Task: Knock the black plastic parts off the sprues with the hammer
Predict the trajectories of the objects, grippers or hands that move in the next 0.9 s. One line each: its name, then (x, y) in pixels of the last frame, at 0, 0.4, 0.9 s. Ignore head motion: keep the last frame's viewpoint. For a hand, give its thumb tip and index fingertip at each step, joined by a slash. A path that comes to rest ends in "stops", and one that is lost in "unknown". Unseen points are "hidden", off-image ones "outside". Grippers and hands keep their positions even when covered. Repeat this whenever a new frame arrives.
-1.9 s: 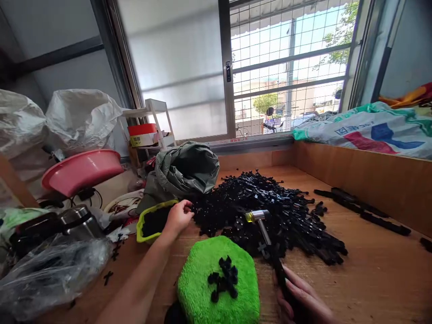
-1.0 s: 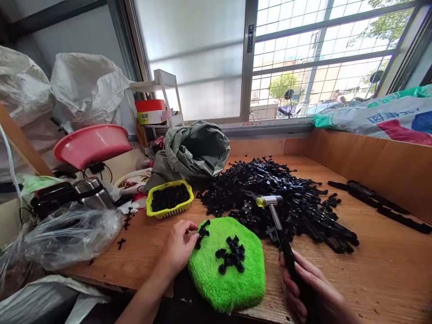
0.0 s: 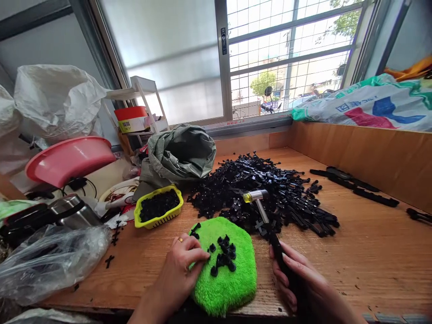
left hand: (205, 257)/(212, 261) (195, 233)/(194, 231) (202, 226)/(199, 225)

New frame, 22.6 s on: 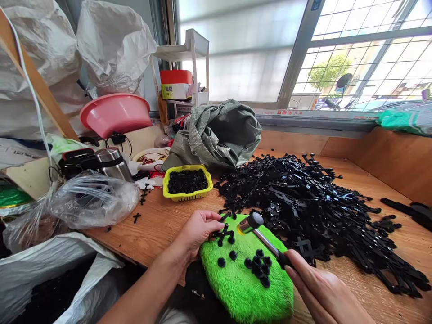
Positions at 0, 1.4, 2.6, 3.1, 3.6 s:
small hammer with yellow tip and black handle: (273, 249) (282, 252) (280, 268) (271, 271) (261, 275)
black cross-shaped plastic sprue: (222, 234) (232, 236) (219, 234) (209, 261) (208, 266)
left hand: (228, 227)/(225, 223) (235, 229)/(224, 222) (223, 222)/(219, 219) (215, 259)/(219, 257) (213, 261)/(218, 263)
right hand: (294, 275)/(279, 267) (306, 278)/(290, 276) (316, 305)/(288, 278) unknown

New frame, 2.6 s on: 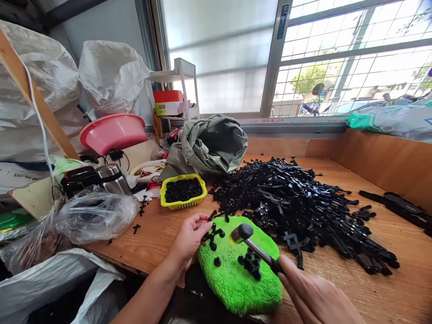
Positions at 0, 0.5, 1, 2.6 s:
small hammer with yellow tip and black handle: (263, 256) (256, 260) (248, 264) hidden
black cross-shaped plastic sprue: (213, 234) (204, 260) (204, 264) (242, 227)
left hand: (215, 223)/(212, 221) (210, 257)/(214, 256) (208, 258)/(213, 261) (251, 229)/(237, 223)

